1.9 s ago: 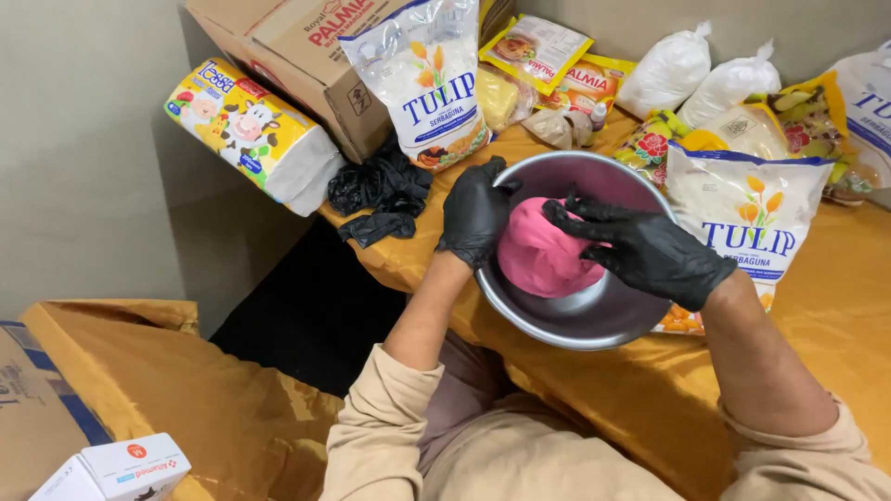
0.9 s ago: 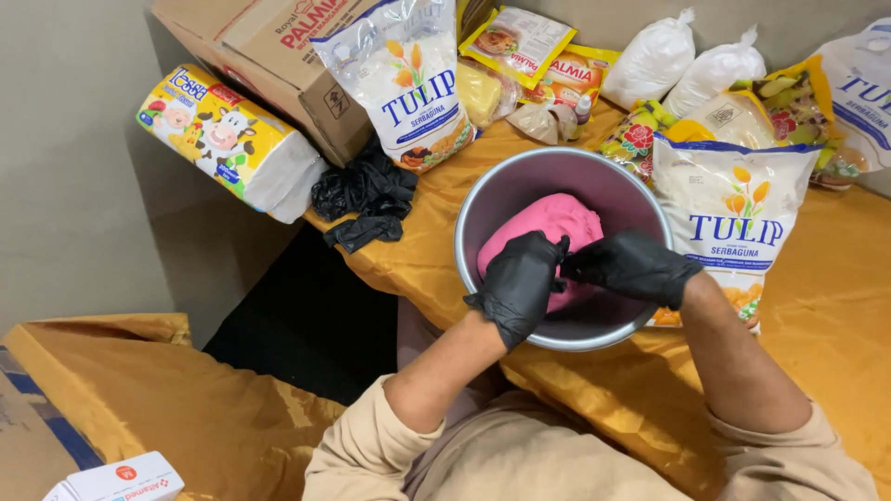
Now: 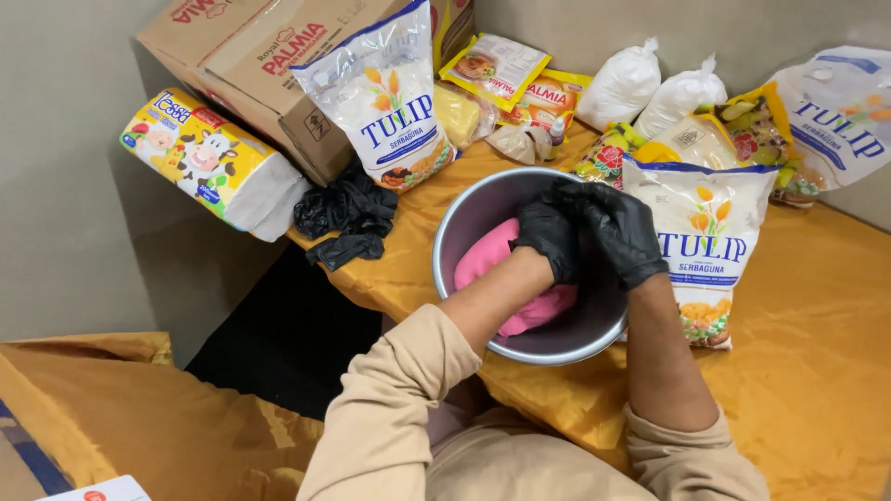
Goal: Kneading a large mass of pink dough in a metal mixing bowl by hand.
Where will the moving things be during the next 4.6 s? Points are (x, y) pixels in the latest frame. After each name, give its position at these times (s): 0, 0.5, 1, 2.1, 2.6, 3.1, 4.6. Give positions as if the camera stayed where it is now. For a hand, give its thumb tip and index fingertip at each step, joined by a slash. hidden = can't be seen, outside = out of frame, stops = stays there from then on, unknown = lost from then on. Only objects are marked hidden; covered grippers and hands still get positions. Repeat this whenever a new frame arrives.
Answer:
left hand: (604, 251)/(595, 235) (573, 249)/(549, 241) (517, 313)/(506, 296) (515, 257)/(504, 243) (515, 274)/(506, 245) (525, 257)/(518, 228) (520, 292)/(521, 263)
right hand: (579, 204)/(572, 188) (576, 213)/(569, 201) (567, 215)/(555, 198) (527, 295)/(516, 296) (532, 251)/(523, 246) (541, 252)/(524, 241) (567, 312)/(555, 306)

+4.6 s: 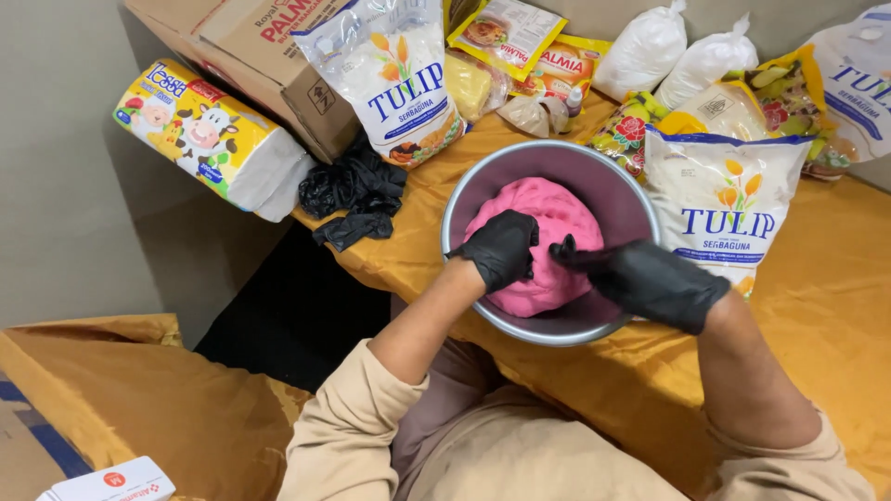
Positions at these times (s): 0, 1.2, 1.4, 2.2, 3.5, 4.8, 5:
pink dough: (536, 246) (546, 260) (546, 261) (537, 258) (542, 257) (616, 192) (568, 211)
metal mixing bowl: (551, 242) (551, 246) (549, 247) (552, 248) (561, 246) stops
left hand: (537, 273)/(538, 243) (568, 208)/(564, 198) (561, 219)/(557, 207) (576, 273)/(568, 236) (455, 220)/(465, 175) (468, 216)/(469, 169) (472, 213)/(474, 167)
right hand: (591, 295)/(577, 289) (591, 196)/(578, 191) (589, 202)/(584, 190) (573, 257)/(545, 235) (572, 276)/(550, 261) (560, 209)/(567, 180) (554, 221)/(556, 193)

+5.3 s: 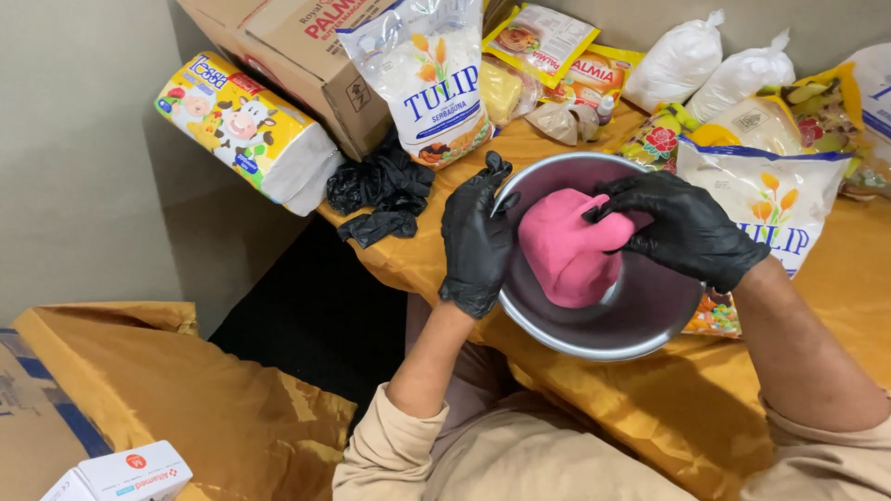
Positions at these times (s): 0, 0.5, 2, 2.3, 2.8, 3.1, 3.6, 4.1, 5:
pink dough: (572, 246) (587, 248) (573, 252) (572, 247) (570, 246) (575, 259) (576, 261) (573, 279) (608, 254)
left hand: (510, 195)/(505, 168) (601, 262)/(614, 214) (587, 238)/(594, 232) (576, 298)/(594, 236) (608, 291)/(593, 219) (572, 198)/(542, 131) (535, 193)/(515, 151) (523, 205)/(512, 160) (492, 233)/(503, 173)
right hand: (611, 228)/(597, 205) (656, 244)/(637, 206) (592, 296)/(598, 296) (598, 295)/(599, 299) (606, 249)/(597, 236) (543, 227)/(533, 198) (537, 224)/(552, 202) (572, 297)/(572, 266) (582, 177)/(609, 147)

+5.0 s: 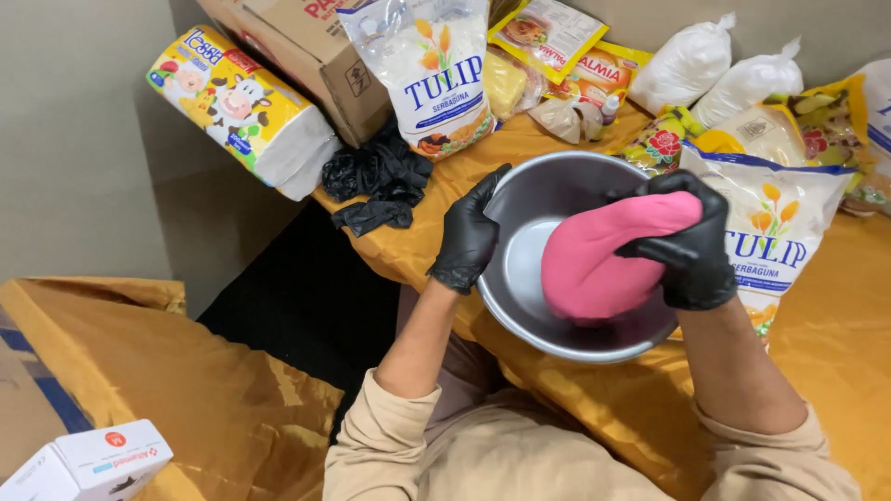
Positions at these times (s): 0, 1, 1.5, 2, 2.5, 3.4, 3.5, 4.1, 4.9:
pink dough: (606, 259) (561, 248) (571, 248) (571, 253) (566, 255) (561, 261) (557, 259) (559, 265) (552, 260)
left hand: (489, 230)/(503, 170) (534, 260)/(549, 224) (582, 269)/(597, 256) (581, 267)/(583, 259) (575, 249)/(567, 259) (618, 263)/(610, 244) (590, 258)/(570, 242) (548, 239)/(571, 211) (540, 270)/(551, 254)
right hand: (584, 179)/(614, 150) (587, 286)/(567, 247) (647, 289)/(621, 259) (633, 267)/(609, 252) (602, 242)/(579, 235) (630, 197)/(623, 190) (636, 197)/(622, 193) (591, 280)/(585, 243) (581, 259)/(563, 245)

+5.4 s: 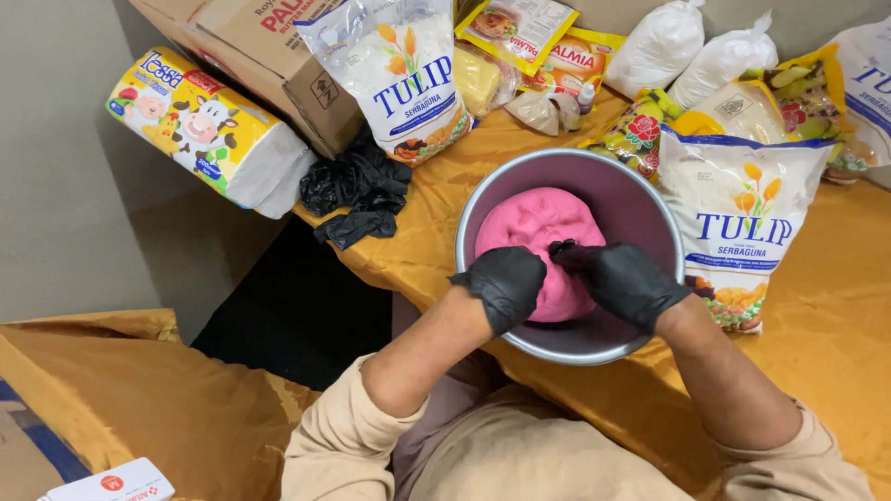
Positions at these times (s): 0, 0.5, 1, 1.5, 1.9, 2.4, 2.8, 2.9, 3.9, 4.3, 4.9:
left hand: (553, 280)/(560, 270) (527, 264)/(540, 255) (537, 284)/(532, 281) (533, 242)/(531, 238) (547, 256)/(547, 258) (512, 266)/(513, 278) (525, 298)/(538, 284) (537, 314)/(545, 300) (513, 228)/(529, 216) (505, 211)/(517, 204) (482, 198)/(495, 176)
right hand: (570, 272)/(559, 264) (557, 304)/(542, 297) (571, 269)/(558, 262) (579, 246)/(550, 236) (578, 273)/(559, 248) (569, 298)/(543, 289) (544, 319)/(512, 309) (587, 296)/(549, 292) (566, 259)/(546, 248) (566, 289)/(547, 268) (482, 277)/(477, 256)

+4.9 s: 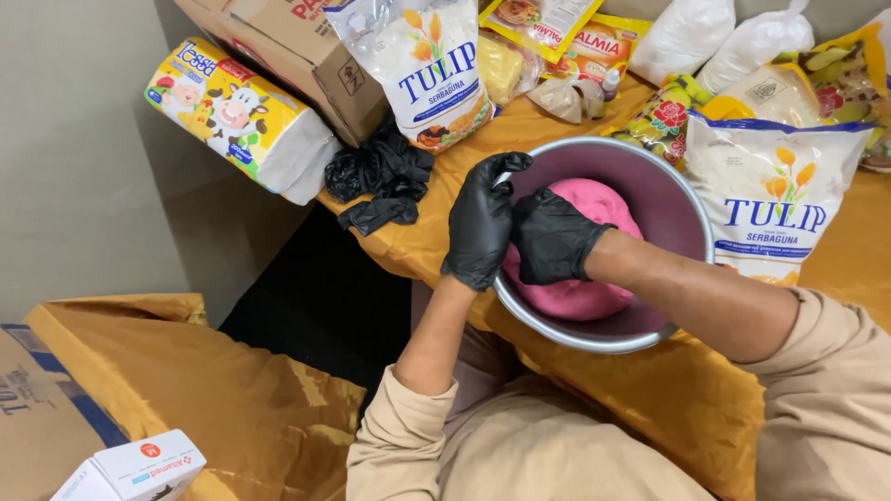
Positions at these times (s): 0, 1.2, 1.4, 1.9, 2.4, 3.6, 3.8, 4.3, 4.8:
pink dough: (575, 250) (593, 254) (583, 252) (580, 257) (578, 268) (560, 263) (554, 266) (549, 258) (554, 248)
left hand: (503, 183)/(517, 161) (522, 190)/(524, 162) stops
right hand: (501, 263)/(497, 243) (646, 304)/(636, 301) (595, 307)/(589, 311) (566, 232)/(574, 183) (610, 287)/(583, 274) (557, 251)/(566, 239) (571, 248)/(573, 229) (579, 275)/(581, 274) (586, 319)/(593, 307)

